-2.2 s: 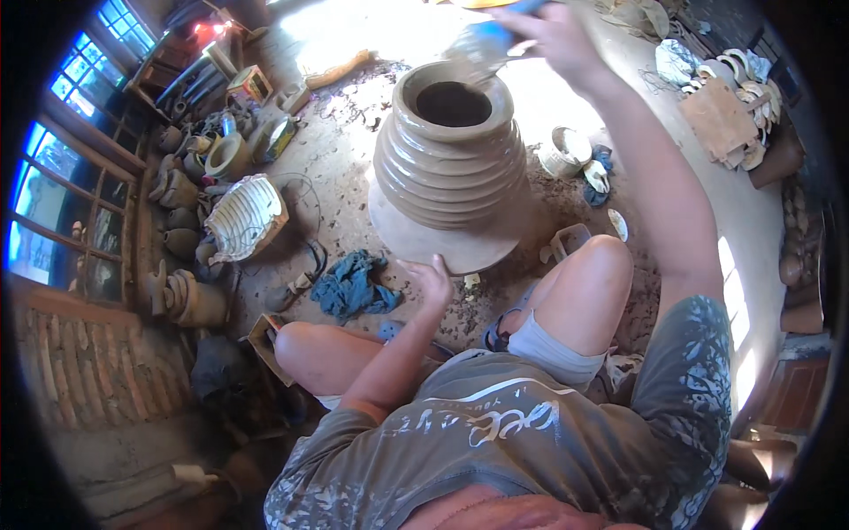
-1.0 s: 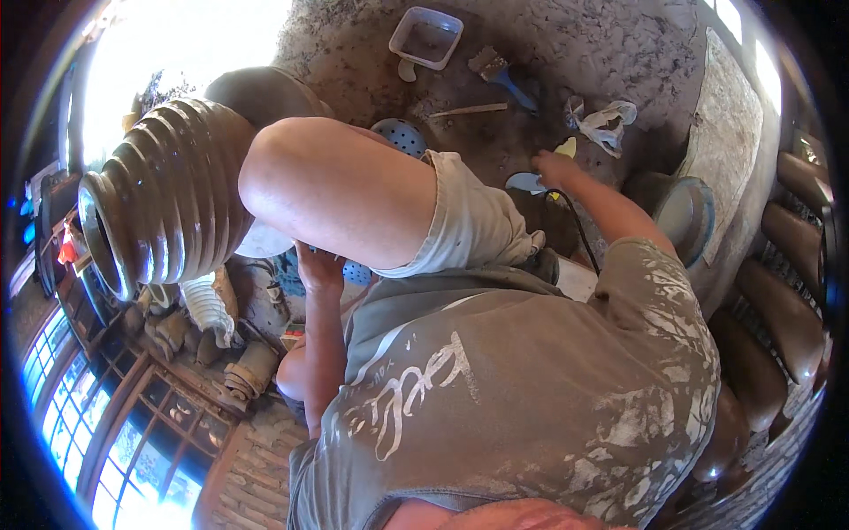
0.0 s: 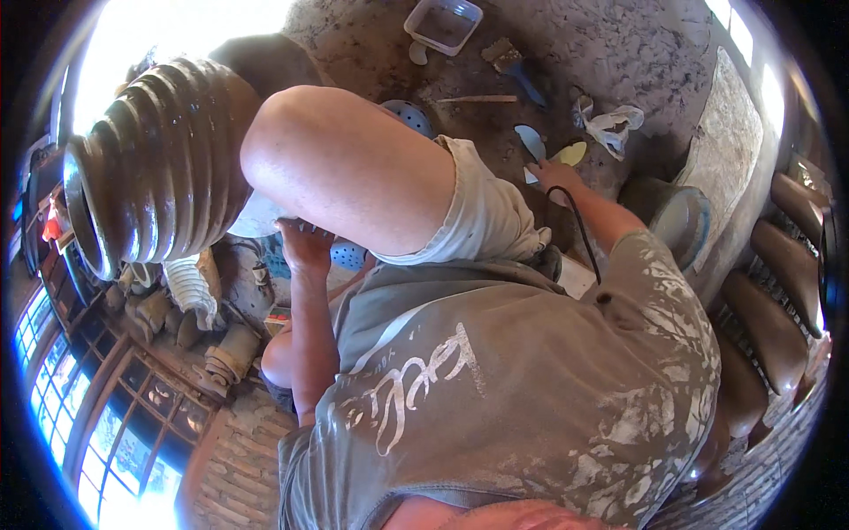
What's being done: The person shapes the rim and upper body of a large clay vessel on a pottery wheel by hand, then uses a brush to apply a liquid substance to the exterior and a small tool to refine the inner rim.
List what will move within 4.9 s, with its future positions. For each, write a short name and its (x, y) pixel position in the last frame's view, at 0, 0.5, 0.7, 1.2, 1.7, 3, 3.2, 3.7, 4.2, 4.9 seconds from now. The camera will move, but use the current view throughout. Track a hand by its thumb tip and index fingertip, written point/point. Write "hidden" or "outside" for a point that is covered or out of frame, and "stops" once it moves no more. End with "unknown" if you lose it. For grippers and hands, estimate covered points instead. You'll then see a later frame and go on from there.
large ribbed clay vessel: (162, 166) (174, 162) (176, 165) (189, 176) (198, 181) (224, 96) (228, 95) (233, 92) (236, 101) (236, 99)
round pottery wheel: (263, 132) (273, 128) (273, 128) (288, 128) (296, 121) (283, 132) (287, 132) stops
small white square scraper: (532, 175) (532, 179) (517, 136) (457, 10) hidden (109, 212) (108, 216) (108, 200) (115, 215) (114, 217)
left hand: (283, 220)/(311, 196) (251, 235)/(271, 225) (284, 220)/(309, 209) (244, 238)/(261, 226) (297, 219)/(324, 202) (309, 188)/(342, 171) (257, 214)/(276, 195) (251, 217)/(270, 196) (243, 217)/(265, 195) (285, 210)/(311, 193)
right hand: (543, 180)/(537, 167) (536, 181)/(527, 168) (534, 179)/(529, 172) (460, 12)/(464, 14) (456, 21)/(457, 19) (128, 186)/(129, 182) (130, 193)/(131, 196) (130, 181)/(128, 186) (137, 185)/(135, 189) (136, 198)/(132, 198)

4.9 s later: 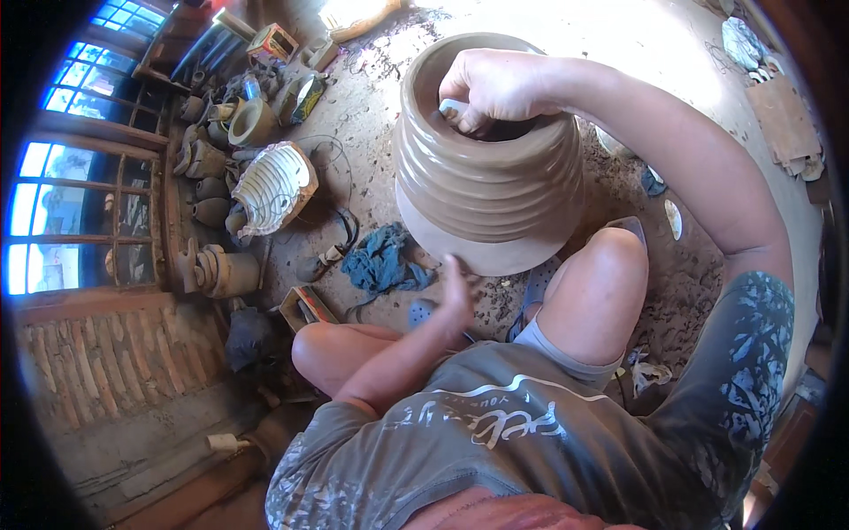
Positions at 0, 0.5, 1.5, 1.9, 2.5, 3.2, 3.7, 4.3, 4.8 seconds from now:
small white square scraper: (455, 113) (455, 119) (463, 121) (464, 78) (438, 87) (444, 101) (444, 112) (452, 126) (458, 129)
left hand: (437, 248)/(450, 253) (449, 256)/(462, 263) (451, 258)/(467, 271) (414, 237)/(427, 244) (411, 228)/(426, 232) (450, 250)/(461, 256) (450, 252)/(470, 260) (423, 237)/(436, 240) (421, 232)/(442, 238)
right hand: (471, 131)/(470, 127) (482, 132)/(484, 124) (484, 141)/(492, 121) (470, 82)/(460, 74) (440, 84)/(436, 76) (460, 100)/(446, 98) (465, 110)/(439, 106) (474, 121)/(448, 121) (481, 125)/(457, 124)

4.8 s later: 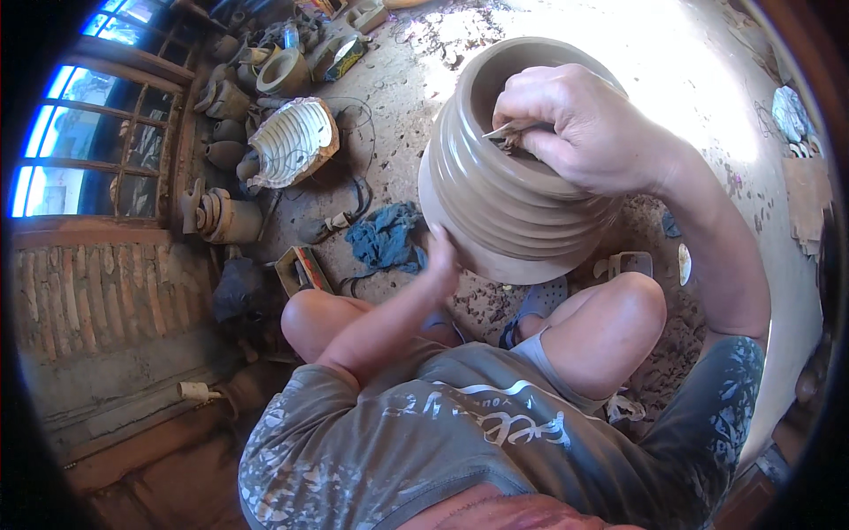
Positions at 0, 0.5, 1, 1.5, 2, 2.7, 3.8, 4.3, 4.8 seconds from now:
small white square scraper: (508, 131) (498, 133) (510, 135) (663, 34) (608, 152) hidden (492, 90) (499, 113) (498, 126)
left hand: (434, 221)/(453, 231) (427, 219)/(449, 228) (433, 222)/(433, 228) (427, 209)/(433, 212) (440, 221)/(444, 226) (433, 211)/(443, 217) (443, 219)/(459, 226) (438, 217)/(451, 221) (432, 218)/(444, 227)
right hand: (534, 133)/(508, 126) (523, 140)/(504, 133) (529, 144)/(519, 138) (671, 38)/(658, 22) (609, 157)/(584, 116) (693, 49)/(703, 42) (502, 99)/(490, 86) (509, 122)/(493, 106) (513, 135)/(495, 120)

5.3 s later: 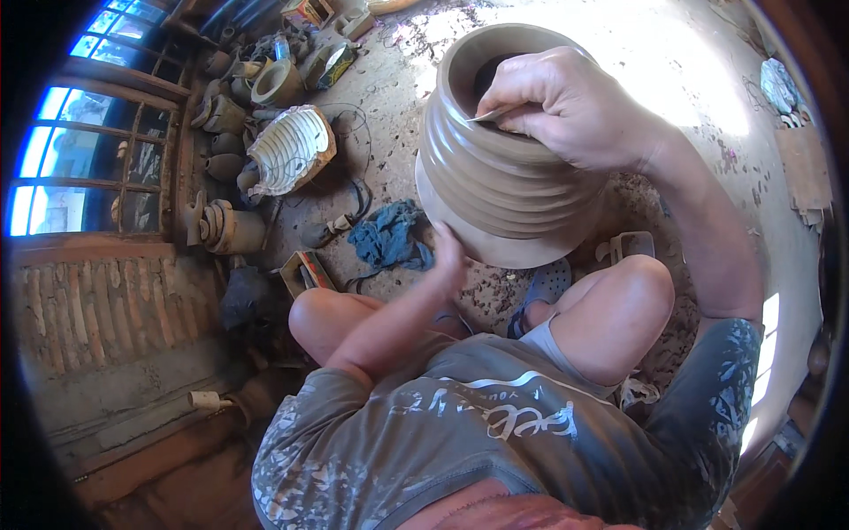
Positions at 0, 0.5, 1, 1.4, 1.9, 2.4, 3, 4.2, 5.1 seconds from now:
small white square scraper: (494, 115) (494, 117) (499, 123) (496, 66) (471, 85) (480, 104) (491, 113) (497, 118) (506, 119)
left hand: (439, 214)/(455, 222) (435, 213)/(448, 219) (428, 207)/(442, 211) (454, 232)/(461, 244) (412, 204)/(430, 212) (402, 198)/(425, 205) (431, 221)/(446, 225) (460, 237)/(474, 249) (468, 247)/(475, 260)
right hand: (507, 118)/(488, 109) (509, 122)/(492, 115) (516, 129)/(498, 123) (517, 69)/(495, 60) (498, 90)/(479, 86) (510, 109)/(485, 105) (522, 124)/(493, 117) (517, 123)/(504, 117) (529, 123)/(514, 118)

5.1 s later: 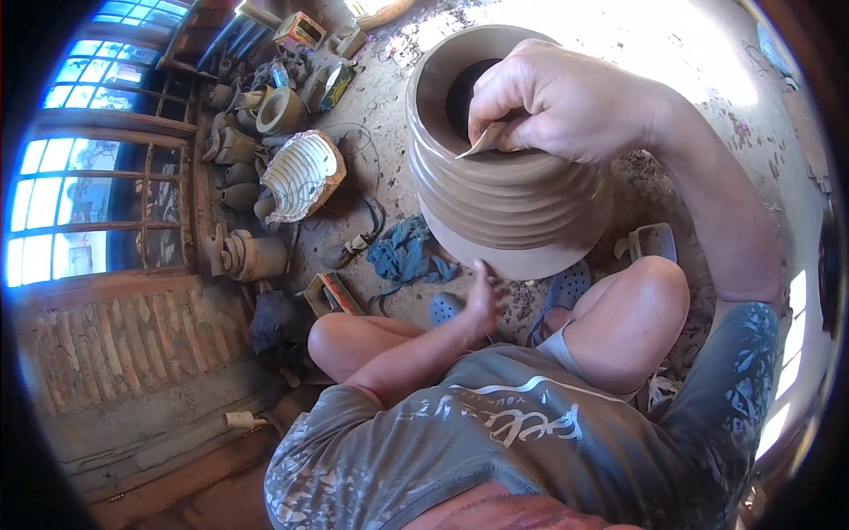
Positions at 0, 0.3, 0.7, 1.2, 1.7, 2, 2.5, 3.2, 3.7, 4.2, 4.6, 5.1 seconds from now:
small white square scraper: (483, 140) (489, 145) (492, 148) (507, 145) (506, 91) (491, 114) (474, 116) (478, 128) (476, 132) (484, 138) (483, 137) (487, 100)
left hand: (482, 258)/(492, 268) (394, 202)/(416, 204) (430, 208)/(453, 212) (426, 213)/(437, 218) (455, 236)/(460, 241) (508, 269)/(517, 275) (477, 248)/(485, 253) (459, 237)/(468, 243) (461, 248)/(472, 254) (472, 248)/(487, 259) (486, 262)/(500, 276) (449, 235)/(461, 243)
right hand: (507, 141)/(491, 138) (512, 150)/(493, 148) (512, 151)/(502, 148) (527, 145)/(517, 141) (518, 89)/(509, 87) (496, 107)/(516, 108) (492, 118)/(499, 116) (504, 128)/(496, 124) (507, 132)/(494, 125) (514, 139)/(503, 130) (516, 139)/(504, 130) (492, 91)/(484, 89)

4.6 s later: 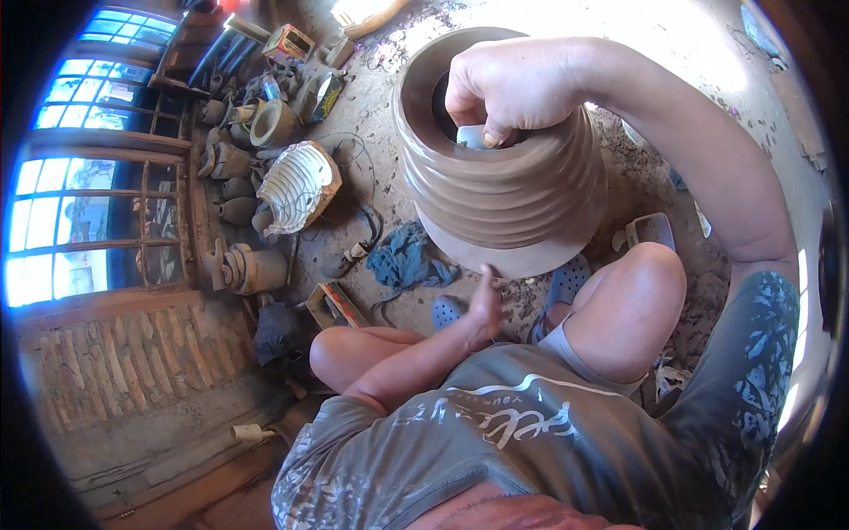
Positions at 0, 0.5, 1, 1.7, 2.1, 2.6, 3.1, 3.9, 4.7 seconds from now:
small white square scraper: (472, 136) (470, 103) (387, 118) (411, 143) (441, 149) (542, 152) (680, 245) hidden (651, 360)
left hand: (485, 262)/(500, 275) (447, 238)/(460, 245) (410, 219)/(432, 221) (474, 253)/(492, 262) (413, 200)/(388, 200) (503, 282)/(468, 232) (443, 250)/(442, 217) (487, 88)/(472, 49) (393, 29)/(375, 2)
right hand: (505, 137)/(493, 128) (478, 91)/(469, 89) (437, 98)/(439, 99) (448, 136)/(435, 132) (466, 139)/(450, 135) (505, 140)/(499, 135) (687, 237)/(685, 236) (621, 369)/(623, 367) (613, 382)/(623, 378)

